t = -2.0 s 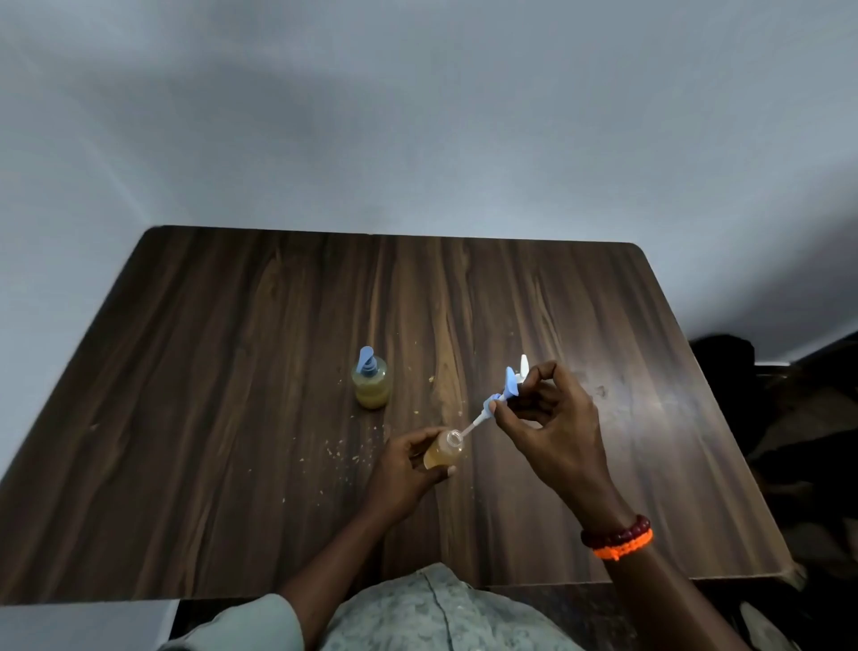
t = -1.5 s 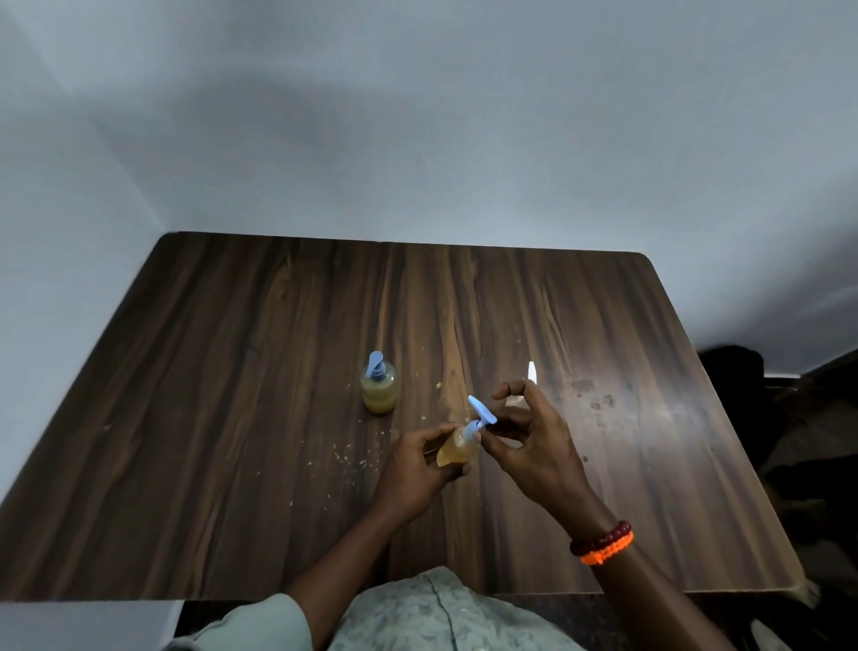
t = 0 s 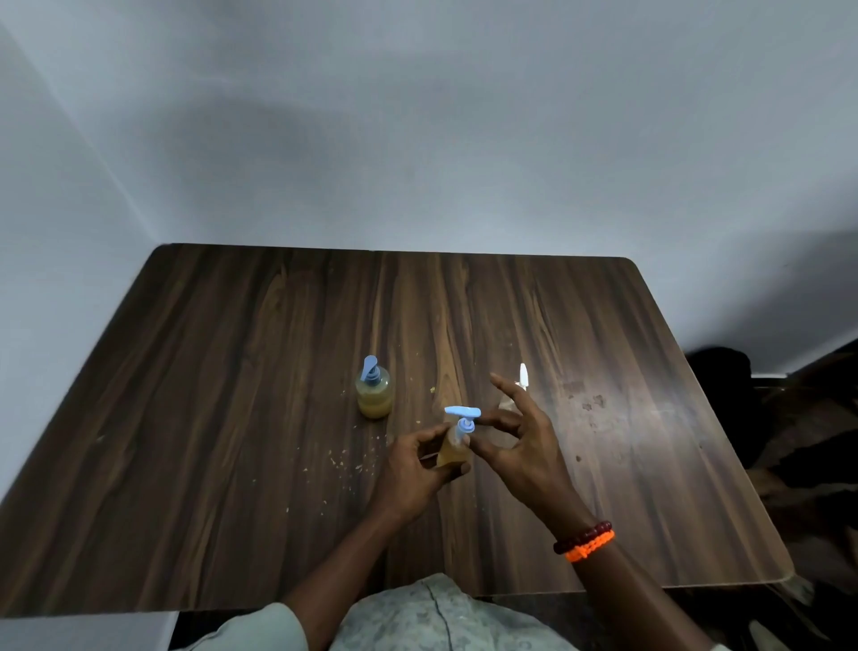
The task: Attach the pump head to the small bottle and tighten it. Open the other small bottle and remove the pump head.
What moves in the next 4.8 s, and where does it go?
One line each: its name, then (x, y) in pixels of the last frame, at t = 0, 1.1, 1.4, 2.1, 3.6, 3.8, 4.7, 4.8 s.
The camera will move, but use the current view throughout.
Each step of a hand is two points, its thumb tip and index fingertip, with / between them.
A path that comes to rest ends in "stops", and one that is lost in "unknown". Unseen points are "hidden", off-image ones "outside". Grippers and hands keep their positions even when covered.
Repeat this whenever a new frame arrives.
small bottle of amber liquid: (453, 448) (449, 442) (452, 421) (439, 394) stops
small blue pump head: (464, 419) (458, 409) (462, 388) (445, 384) stops
small clear bottle: (508, 407) (508, 407) (508, 407) (508, 407) (506, 463) (501, 472) stops
white pump head: (523, 380) (523, 380) (523, 380) (523, 380) (518, 403) (511, 408) stops
left hand: (468, 462)/(459, 421) (466, 450)/(458, 423) (468, 422)/(457, 404) (441, 392)/(452, 387) (517, 416)/(529, 412) (514, 413)/(520, 416) (517, 426)/(505, 406) (522, 427)/(497, 402)
right hand: (462, 438)/(489, 379) (455, 424)/(477, 412) (451, 400)/(455, 389) (449, 393)/(437, 385) (507, 443)/(497, 440) (503, 456)/(488, 449) (498, 459)/(487, 448) (494, 455)/(487, 448)

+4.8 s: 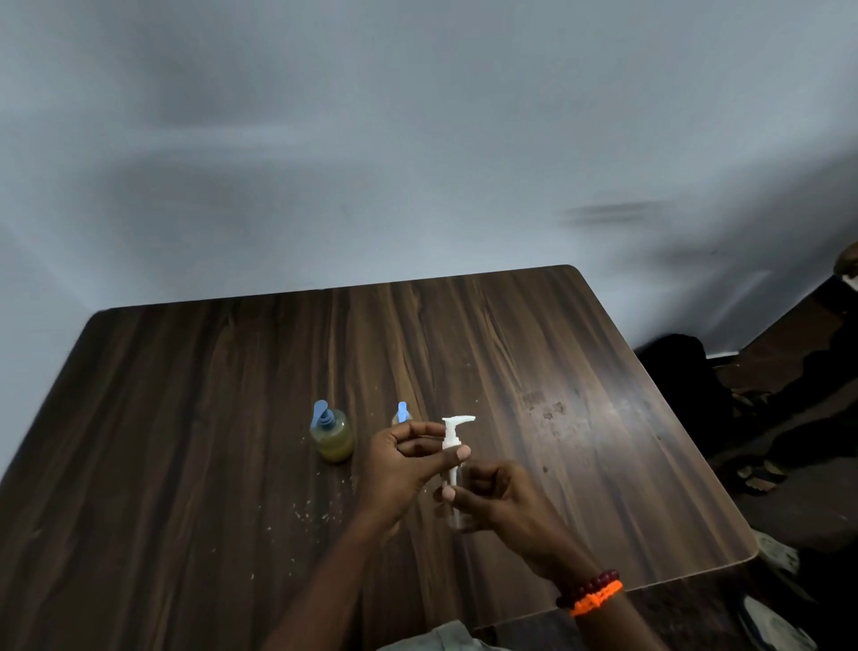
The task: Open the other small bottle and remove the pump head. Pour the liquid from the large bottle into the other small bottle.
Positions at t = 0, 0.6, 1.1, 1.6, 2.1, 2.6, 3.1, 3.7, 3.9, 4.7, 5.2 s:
small clear bottle: (454, 499) (453, 497) (458, 487) (457, 495) (449, 497) (427, 486) (384, 473) (301, 497) (297, 496) (370, 490) (413, 502)
white pump head: (453, 432) (447, 433) (455, 426) (376, 395) (367, 522) (364, 514) (361, 556) stops
large bottle with blue pump: (331, 435) (331, 435) (331, 435) (331, 435) (331, 435) (331, 435) (331, 435) (330, 429) (328, 428) (418, 494) (466, 524)
left hand: (470, 455)/(446, 432) (468, 453)/(447, 427) (459, 448)/(453, 429) (395, 406)/(386, 397) (376, 532)/(367, 532) (374, 508)/(354, 511) (395, 487)/(381, 463) (312, 502)/(297, 487) (308, 502)/(294, 485) (380, 500)/(375, 473) (424, 517)/(424, 478)
right hand: (446, 487)/(441, 480) (447, 488)/(439, 478) (448, 482)/(442, 472) (449, 511)/(452, 500) (439, 512)/(442, 501) (419, 501)/(423, 492) (382, 497)/(389, 460) (330, 457)/(339, 409) (318, 456)/(327, 416) (400, 460)/(404, 462) (469, 446)/(444, 482)

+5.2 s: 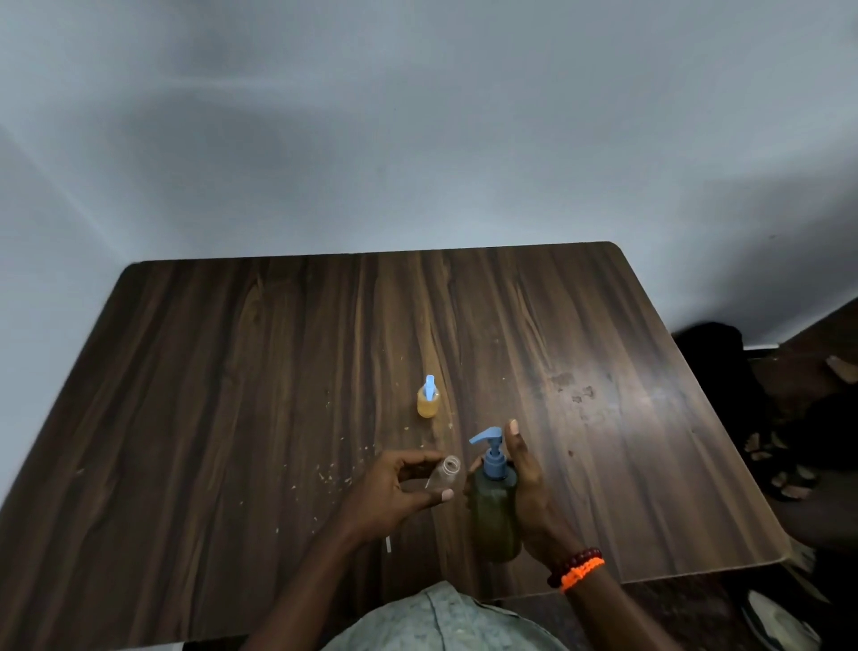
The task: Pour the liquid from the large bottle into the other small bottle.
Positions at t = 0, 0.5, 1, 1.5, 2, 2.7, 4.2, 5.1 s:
small clear bottle: (441, 478) (454, 470) (453, 463) (454, 454) (446, 453) (447, 452) (452, 453) (453, 449)
large bottle with blue pump: (495, 505) (506, 506) (515, 502) (509, 496) (505, 490) (498, 482) (502, 475) (513, 463)
left hand: (450, 492)/(452, 454) (459, 483)/(462, 446) (462, 479)/(463, 445) (464, 465)/(461, 432) (458, 466)/(453, 431) (461, 466)/(454, 434) (467, 467)/(457, 434) (468, 463)/(459, 433)
right hand: (503, 427)/(471, 459) (495, 435)/(479, 473) (505, 434)/(487, 463) (490, 425)/(483, 458) (487, 425)/(483, 461) (487, 426)/(486, 463) (497, 422)/(490, 447) (503, 416)/(495, 436)

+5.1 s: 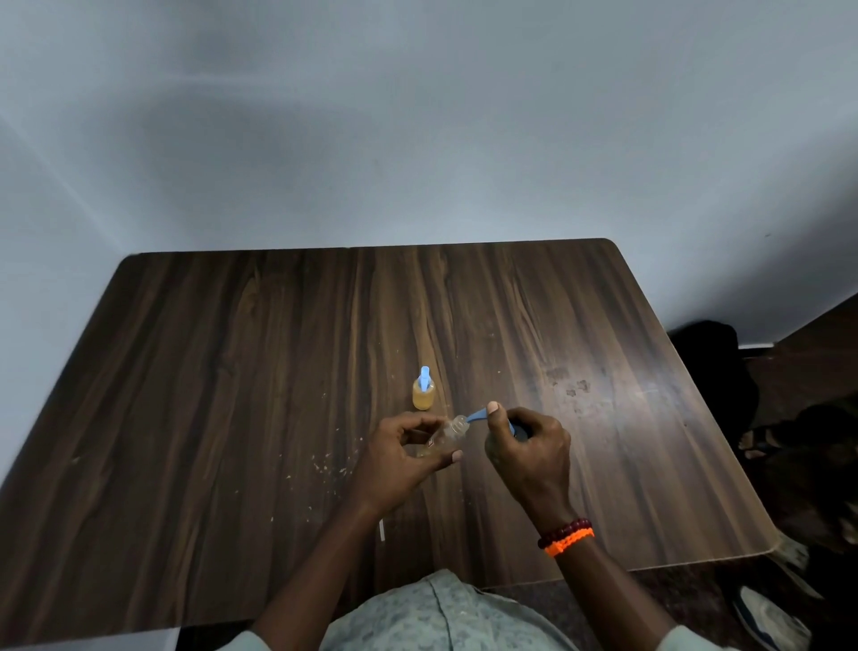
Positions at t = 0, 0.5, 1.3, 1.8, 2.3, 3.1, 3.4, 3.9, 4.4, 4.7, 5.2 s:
small clear bottle: (446, 436) (448, 433) (444, 432) (443, 431) (430, 439) stops
large bottle with blue pump: (503, 446) (500, 443) (493, 443) (493, 445) (484, 496) (479, 485) (477, 482) (475, 477) stops
left hand: (461, 450)/(452, 421) (463, 446)/(454, 415) (459, 444)/(452, 411) (457, 440)/(451, 413) (444, 449)/(440, 422) (442, 452)/(437, 423) (443, 452)/(436, 425) (441, 450)/(436, 423) (443, 444)/(436, 416) stops
right hand: (496, 404)/(488, 425) (491, 403)/(485, 425) (483, 403)/(479, 427) (482, 405)/(478, 441) (447, 511)/(483, 413) (447, 492)/(461, 408) (443, 484)/(456, 416) (442, 480)/(458, 412) (444, 477)/(462, 402) stops

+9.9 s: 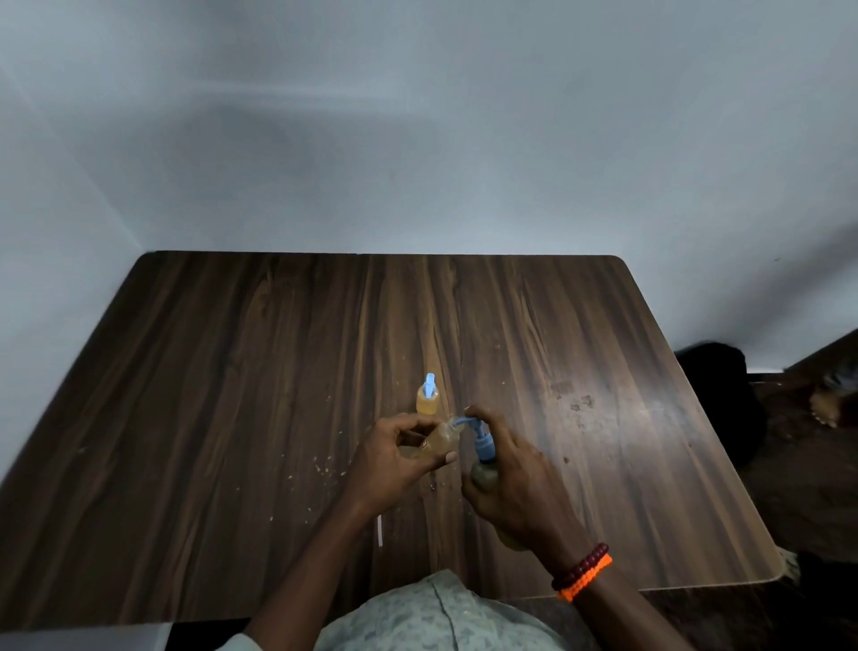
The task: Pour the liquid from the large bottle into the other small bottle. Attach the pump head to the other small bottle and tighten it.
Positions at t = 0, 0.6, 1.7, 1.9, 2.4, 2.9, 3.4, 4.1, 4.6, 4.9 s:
small clear bottle: (438, 440) (447, 434) (362, 429) (321, 430) (317, 453) (317, 446) (321, 442) (374, 446) (433, 438) (448, 428)
white pump head: (379, 530) (379, 530) (379, 530) (379, 530) (379, 530) (379, 530) (363, 473) (399, 374) (448, 366) (449, 381)
large bottle with blue pump: (487, 479) (492, 471) (398, 419) (358, 399) (352, 390) (351, 392) stops
left hand: (452, 453)/(447, 424) (457, 449)/(451, 419) (374, 443)/(361, 416) (336, 444)/(323, 418) (331, 465)/(319, 435) (330, 457)/(320, 428) (333, 457)/(324, 427) (388, 460)/(382, 428) (444, 455)/(442, 420) (459, 441)/(454, 404)
right hand: (457, 479)/(472, 415) (457, 484)/(471, 436) (378, 437)/(376, 409) (351, 414)/(357, 401) (344, 402)/(357, 383) (339, 403)/(348, 381) (370, 477)/(388, 460) (420, 397)/(440, 370) (459, 390)/(481, 356) (455, 407)/(463, 378)

